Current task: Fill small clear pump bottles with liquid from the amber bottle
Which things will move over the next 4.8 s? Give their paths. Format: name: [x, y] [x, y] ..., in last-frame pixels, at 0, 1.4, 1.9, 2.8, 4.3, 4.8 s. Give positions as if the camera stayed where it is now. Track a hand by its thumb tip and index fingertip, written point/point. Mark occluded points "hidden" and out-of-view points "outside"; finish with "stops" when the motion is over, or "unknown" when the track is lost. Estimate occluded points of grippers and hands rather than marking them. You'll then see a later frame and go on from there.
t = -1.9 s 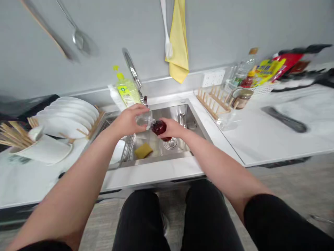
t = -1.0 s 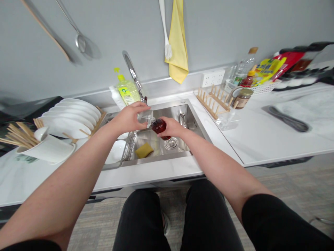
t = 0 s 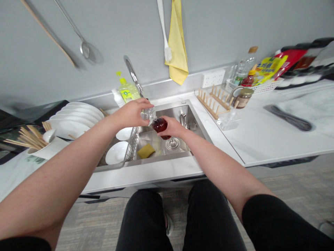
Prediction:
small clear square bottle: [149, 115] [153, 109] [156, 107] [158, 105] stops
left hand: [150, 121]/[156, 108] [151, 115]/[160, 102] [153, 113]/[162, 101] [155, 111]/[164, 99] stops
right hand: [158, 135]/[157, 122] [158, 132]/[158, 117] stops

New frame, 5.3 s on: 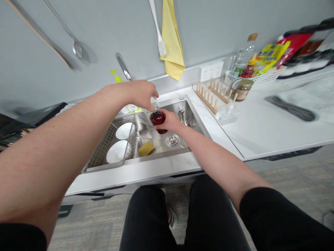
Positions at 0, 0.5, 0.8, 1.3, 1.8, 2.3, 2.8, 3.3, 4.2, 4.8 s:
amber bottle: [159, 122] [159, 122] [159, 122] [160, 123] [159, 123] [165, 128] [184, 161] stops
small clear square bottle: [154, 102] [154, 102] [149, 106] [142, 116] [139, 119] [134, 131] [126, 157] [127, 158] [135, 154] [138, 159]
left hand: [152, 109]/[160, 97] [152, 109]/[160, 97] [148, 112]/[153, 98] [145, 118]/[142, 106] [135, 122]/[131, 111] [133, 132]/[128, 123] [118, 160]/[121, 147] [120, 161]/[121, 147] [121, 159]/[124, 144] [105, 169]/[106, 159]
right hand: [155, 128]/[155, 113] [155, 128]/[155, 113] [154, 128]/[155, 113] [156, 131]/[155, 116] [154, 131]/[155, 114] [157, 138]/[164, 116] [175, 173]/[180, 144] [179, 174]/[194, 133] [131, 165]/[145, 139] [134, 173]/[141, 157]

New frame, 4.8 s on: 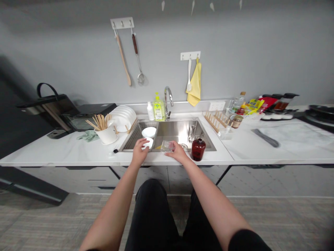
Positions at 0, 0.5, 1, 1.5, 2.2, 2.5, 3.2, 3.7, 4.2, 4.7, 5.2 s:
small clear square bottle: [168, 146] [166, 148] [164, 152] [164, 152] [164, 152] [166, 152] [167, 151] [166, 152] [166, 152] [166, 151] [162, 150]
white pump head with tube: hidden hidden [109, 148] [109, 144] [157, 145] [164, 146] [166, 147] [165, 147] [165, 147] [164, 146] [161, 147]
left hand: [148, 146]/[149, 141] [113, 149]/[110, 145] [115, 152]/[108, 150] [115, 145]/[110, 144] [157, 145]/[157, 144] [164, 148]/[163, 148] [164, 150]/[168, 147] [165, 151]/[168, 140] [163, 149]/[165, 147] [164, 149]/[168, 143] [162, 158]/[159, 147]
right hand: [164, 154]/[169, 146] [163, 156]/[167, 147] [162, 159]/[165, 150] [163, 159]/[165, 150] [162, 159]/[164, 149] [162, 159]/[165, 149] [162, 159]/[164, 148] [162, 159]/[165, 149] [162, 159]/[165, 149] [162, 158]/[165, 149] [163, 158]/[163, 143]

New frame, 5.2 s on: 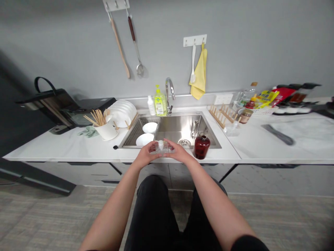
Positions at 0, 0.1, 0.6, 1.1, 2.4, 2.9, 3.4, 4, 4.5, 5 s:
small clear square bottle: [162, 148] [144, 145] [99, 144] [105, 144] [105, 144] [105, 144] hidden hidden hidden hidden
white pump head with tube: [161, 144] [144, 142] [99, 141] hidden hidden hidden hidden hidden hidden hidden
small clear square bottle: [233, 130] [233, 130] [233, 130] [233, 130] [232, 130] [240, 150] [207, 191] [194, 191] [194, 191] [191, 192]
white pump head with tube: hidden hidden hidden hidden [235, 124] [245, 144] [204, 179] [190, 183] [191, 182] [188, 186]
left hand: [162, 156]/[159, 144] [147, 151]/[141, 142] [107, 143]/[95, 144] [125, 146]/[121, 142] unknown
right hand: [163, 156]/[163, 139] [164, 153]/[164, 139] [164, 151]/[164, 146] [164, 152]/[164, 150] [226, 130]/[238, 130] [235, 153]/[241, 146] [198, 201]/[201, 175] [186, 203]/[191, 178] [185, 204]/[190, 179] [184, 206]/[188, 181]

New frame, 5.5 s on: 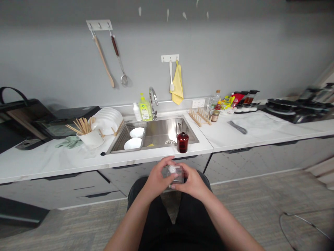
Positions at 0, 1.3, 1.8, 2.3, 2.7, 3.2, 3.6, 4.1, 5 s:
white pump head with tube: [172, 169] [171, 169] [169, 164] [168, 161] [168, 162] [165, 164] [164, 168] [159, 166] [98, 161]
left hand: [176, 175]/[174, 158] [173, 175]/[173, 157] [170, 168]/[169, 159] [168, 165]/[168, 155] [168, 164]/[168, 155] [166, 167]/[165, 160] [162, 171]/[164, 167] [158, 168]/[161, 163] [100, 164]/[97, 165]

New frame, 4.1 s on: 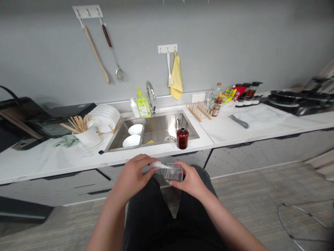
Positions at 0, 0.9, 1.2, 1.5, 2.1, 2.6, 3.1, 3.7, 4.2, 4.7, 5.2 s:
amber bottle: [182, 139] [182, 139] [182, 139] [182, 139] [182, 139] [182, 139] [182, 139] [182, 138] [172, 118] [167, 122] [167, 123]
small clear square bottle: [174, 174] [172, 171] [172, 168] [173, 167] [171, 169] [167, 170] [158, 169] [153, 157] [154, 120] stops
white pump head with tube: [157, 165] [95, 160] [95, 158] [95, 157] [95, 154] hidden hidden hidden hidden hidden hidden
left hand: [157, 166]/[159, 162] [97, 162]/[95, 164] unknown
right hand: [170, 183]/[172, 165] [170, 178]/[172, 164] [169, 176]/[172, 162] [170, 175]/[172, 161] [169, 177]/[171, 162] [165, 178]/[167, 159] [186, 152]/[190, 144] [176, 141]/[182, 133] [169, 124]/[171, 115] [166, 127]/[166, 119] [166, 128]/[165, 121]

